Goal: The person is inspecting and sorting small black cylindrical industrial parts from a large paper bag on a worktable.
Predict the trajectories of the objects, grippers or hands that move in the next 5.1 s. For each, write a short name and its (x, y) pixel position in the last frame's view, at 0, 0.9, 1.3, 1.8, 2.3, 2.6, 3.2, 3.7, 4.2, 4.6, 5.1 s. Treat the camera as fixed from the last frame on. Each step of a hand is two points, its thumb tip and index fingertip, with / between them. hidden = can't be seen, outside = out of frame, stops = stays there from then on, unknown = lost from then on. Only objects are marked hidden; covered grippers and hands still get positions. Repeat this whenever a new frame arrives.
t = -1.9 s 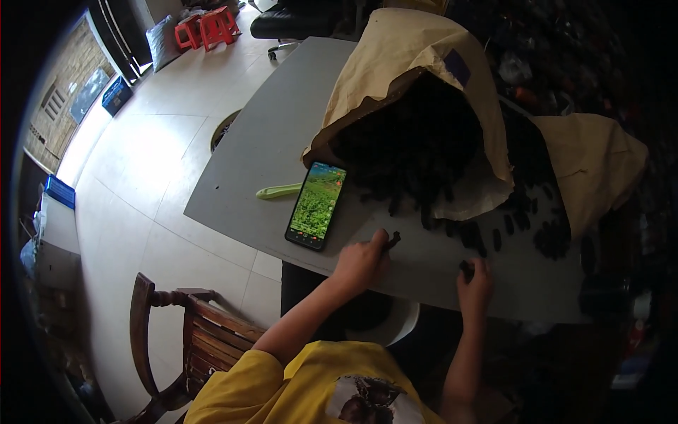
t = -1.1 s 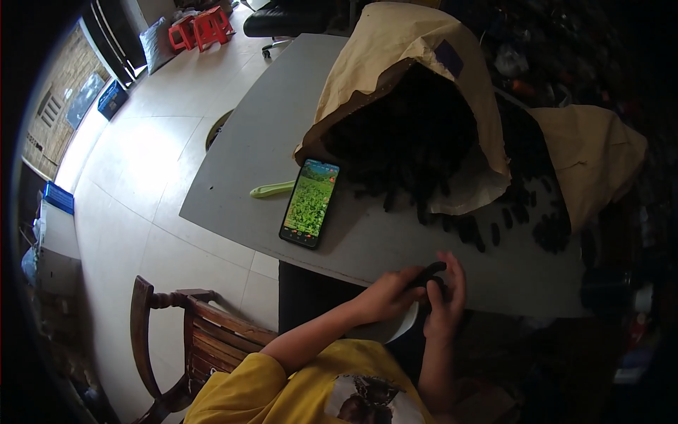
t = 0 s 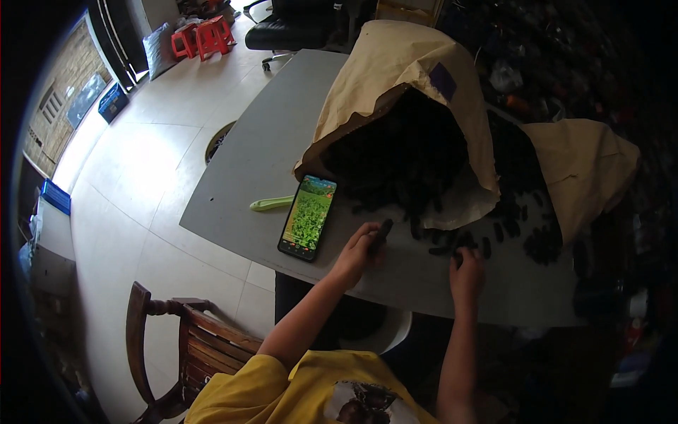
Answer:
long black plastic part: (379, 237) (394, 270) (400, 277) (405, 285) (412, 294) (412, 303) hidden hidden hidden hidden hidden
short black plastic cap: (459, 258) (432, 287) (421, 289) (421, 310) (430, 306) (430, 310) hidden hidden hidden hidden hidden
long black plastic part: hidden hidden hidden hidden hidden hidden hidden (379, 252) (413, 283) (417, 294) hidden
short black plastic cap: (440, 251) (440, 251) (440, 251) (440, 251) (440, 251) (440, 251) (440, 251) (427, 268) (421, 291) (434, 292) hidden
left hand: (377, 236)/(380, 226) (399, 283)/(394, 261) (405, 300)/(403, 268) (405, 301)/(405, 273) (406, 313)/(407, 286) (401, 318)/(408, 301) (362, 225)/(363, 214) (378, 246)/(382, 243) (414, 301)/(413, 284) (417, 305)/(426, 287) (429, 210)/(435, 186)
right hand: (456, 258)/(461, 257) (441, 295)/(446, 295) (426, 303)/(429, 301) (413, 311)/(412, 310) (415, 302)/(419, 303) (412, 306)/(418, 300) (439, 268)/(442, 258) (429, 281)/(428, 270) (420, 291)/(417, 284) (427, 292)/(426, 281) (464, 281)/(466, 273)

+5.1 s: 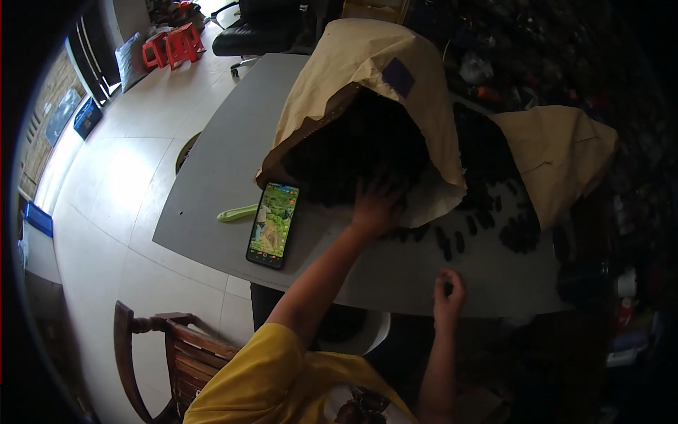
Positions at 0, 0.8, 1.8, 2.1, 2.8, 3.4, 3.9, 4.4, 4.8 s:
long black plastic part: hidden (352, 262) (371, 297) (378, 287) (391, 304) hidden hidden hidden hidden
short black plastic cap: (447, 287) (444, 283) (401, 306) (396, 307) (406, 307) hidden hidden hidden hidden
long black plastic part: hidden hidden (336, 243) (336, 243) (336, 243) (342, 244) (367, 274) (341, 259) (341, 253)
left hand: (400, 207)/(405, 183) (344, 274)/(355, 268) (373, 286)/(374, 295) (380, 294)/(380, 289) (385, 318)/(387, 304) (336, 252)/(334, 247) (371, 285)/(366, 268) (340, 269)/(340, 259) (336, 262)/(335, 251)
right hand: (440, 277)/(443, 268) (436, 280)/(440, 274) (413, 301)/(411, 301) (408, 300)/(408, 301) (394, 305)/(399, 297) (430, 237)/(435, 217) (384, 295)/(383, 287) (429, 287)/(428, 287) (391, 343)/(388, 339)

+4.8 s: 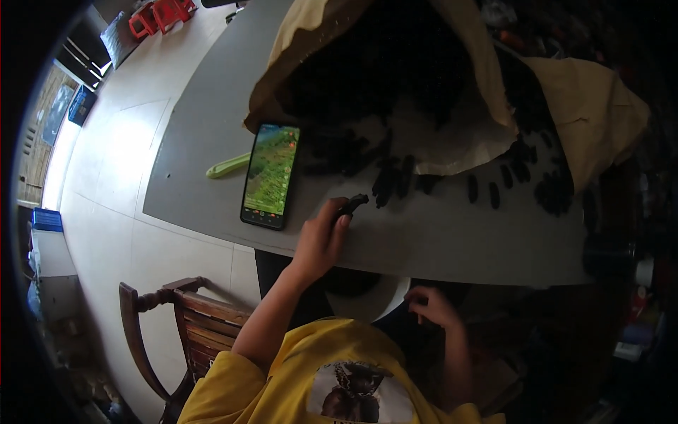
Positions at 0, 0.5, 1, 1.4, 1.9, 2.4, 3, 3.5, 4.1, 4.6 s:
long black plastic part: (351, 207) (350, 210) (353, 226) (354, 224) (364, 215) (372, 257) (398, 283) hidden hidden hidden
long black plastic part: hidden hidden hidden hidden hidden hidden hidden hidden (406, 227) (416, 242)
left hand: (345, 217)/(343, 203) (341, 228)/(339, 209) (348, 242)/(344, 231) (356, 240)/(352, 223) (366, 228)/(362, 211) (374, 269)/(374, 247) (389, 299)/(396, 268) (396, 206)/(391, 187) (404, 239)/(400, 213) (412, 267)/(414, 232)
right hand: (408, 305)/(404, 300) (366, 264)/(368, 258) (311, 252)/(312, 244) (319, 270)/(322, 259) (348, 281)/(352, 262) (382, 283)/(386, 274) (393, 283)/(404, 266) (470, 207)/(478, 198) (415, 250)/(418, 241) (422, 258)/(426, 250)

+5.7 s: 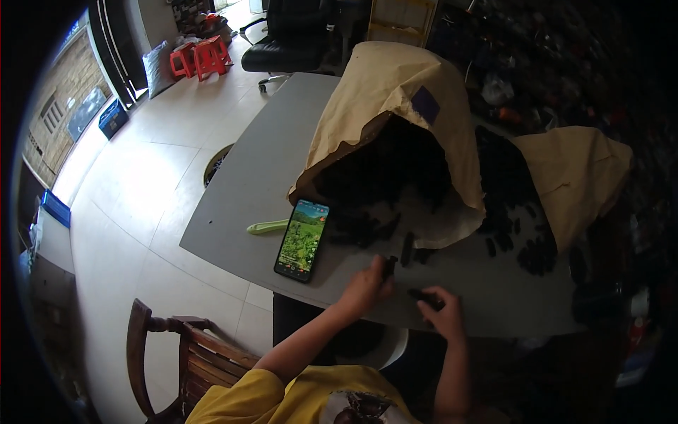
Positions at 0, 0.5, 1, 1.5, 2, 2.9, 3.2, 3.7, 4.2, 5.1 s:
long black plastic part: (388, 269) (398, 288) (407, 301) (398, 322) hidden hidden hidden hidden hidden hidden
short black plastic cap: (422, 296) (411, 306) (423, 313) (415, 326) hidden hidden hidden hidden hidden hidden
long black plastic part: (407, 249) (407, 249) (407, 249) (407, 249) (395, 261) (373, 285) (390, 289) (399, 298) hidden hidden
left hand: (387, 279)/(382, 268) (393, 295)/(397, 287) (399, 317)/(402, 297) (387, 331)/(394, 317) (399, 259)/(401, 245) (378, 295)/(375, 278) (388, 302)/(382, 278) (391, 315)/(393, 290) (391, 276)/(393, 261) (407, 299)/(404, 281)
right hand: (422, 300)/(424, 293) (407, 312)/(407, 303) (409, 315)/(412, 308) (396, 330)/(400, 315) (418, 257)/(431, 242) (406, 286)/(411, 273) (396, 293)/(402, 292) (399, 308)/(412, 304) (434, 290)/(435, 284) (416, 299)/(418, 292)

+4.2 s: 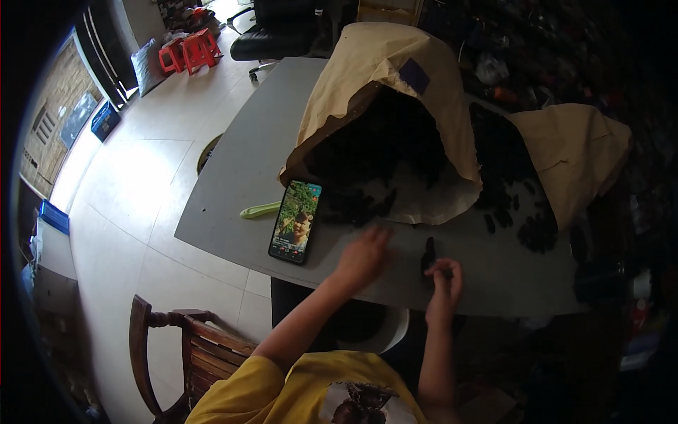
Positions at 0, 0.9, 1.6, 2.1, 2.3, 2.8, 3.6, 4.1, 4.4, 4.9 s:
long black plastic part: hidden (404, 267) (409, 291) hidden hidden hidden hidden hidden hidden hidden
long black plastic part: hidden (370, 216) (370, 216) (370, 216) (372, 214) (394, 265) (393, 304) hidden hidden hidden
short black plastic cap: hidden hidden (423, 270) (423, 270) (423, 270) (411, 286) (414, 307) hidden hidden hidden
long black plastic part: hidden hidden hidden hidden hidden (389, 203) (389, 203) (386, 204) (384, 206) (403, 250)
short black plastic cap: hidden hidden hidden hidden hidden hidden hidden (413, 226) (413, 249) (423, 282)
left hand: (388, 255)/(389, 240) (404, 278)/(402, 260) (413, 301)/(422, 283) (401, 270)/(408, 254) (376, 230)/(378, 218) (394, 270)/(390, 256) (389, 316)/(397, 301) (383, 221)/(394, 209) (379, 233)/(384, 226) (401, 257)/(401, 252)
right hand: (433, 268)/(434, 262) (414, 278)/(416, 271) (416, 296)/(417, 282) (464, 284)/(464, 280) (446, 276)/(446, 266) (399, 284)/(401, 273) (395, 311)/(401, 300) (411, 227)/(421, 216) (410, 247)/(412, 234) (430, 276)/(426, 275)

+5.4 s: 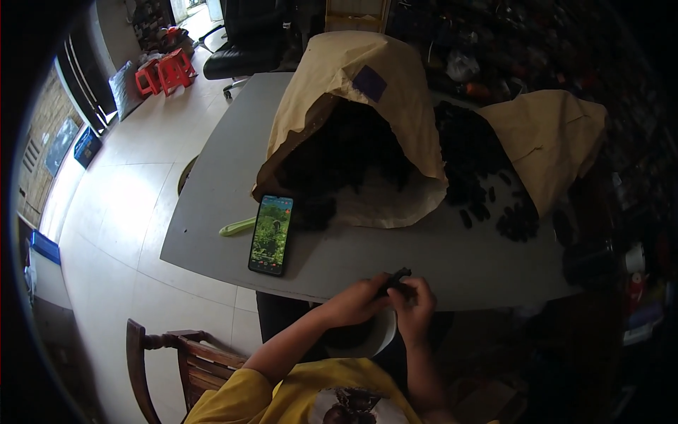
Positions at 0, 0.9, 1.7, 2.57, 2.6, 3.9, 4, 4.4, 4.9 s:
long black plastic part: hidden hidden hidden hidden hidden (348, 286) (343, 288) (361, 300) hidden
short black plastic cap: hidden hidden hidden hidden hidden (368, 289) (362, 295) (374, 308) hidden
left hand: (391, 302)/(392, 282) (341, 207)/(324, 175) (346, 215)/(346, 189) (338, 250)/(336, 227) (318, 253)/(316, 233) (343, 288)/(345, 282) (340, 283)/(345, 281) (362, 318)/(363, 291) (366, 309)/(367, 291)
right hand: (389, 290)/(402, 284) (381, 319)/(381, 310) (472, 204)/(486, 193) (420, 249)/(431, 235) (429, 251)/(437, 238) (367, 294)/(370, 282) (365, 297)/(364, 285) (370, 313)/(375, 298) (413, 306)/(418, 292)

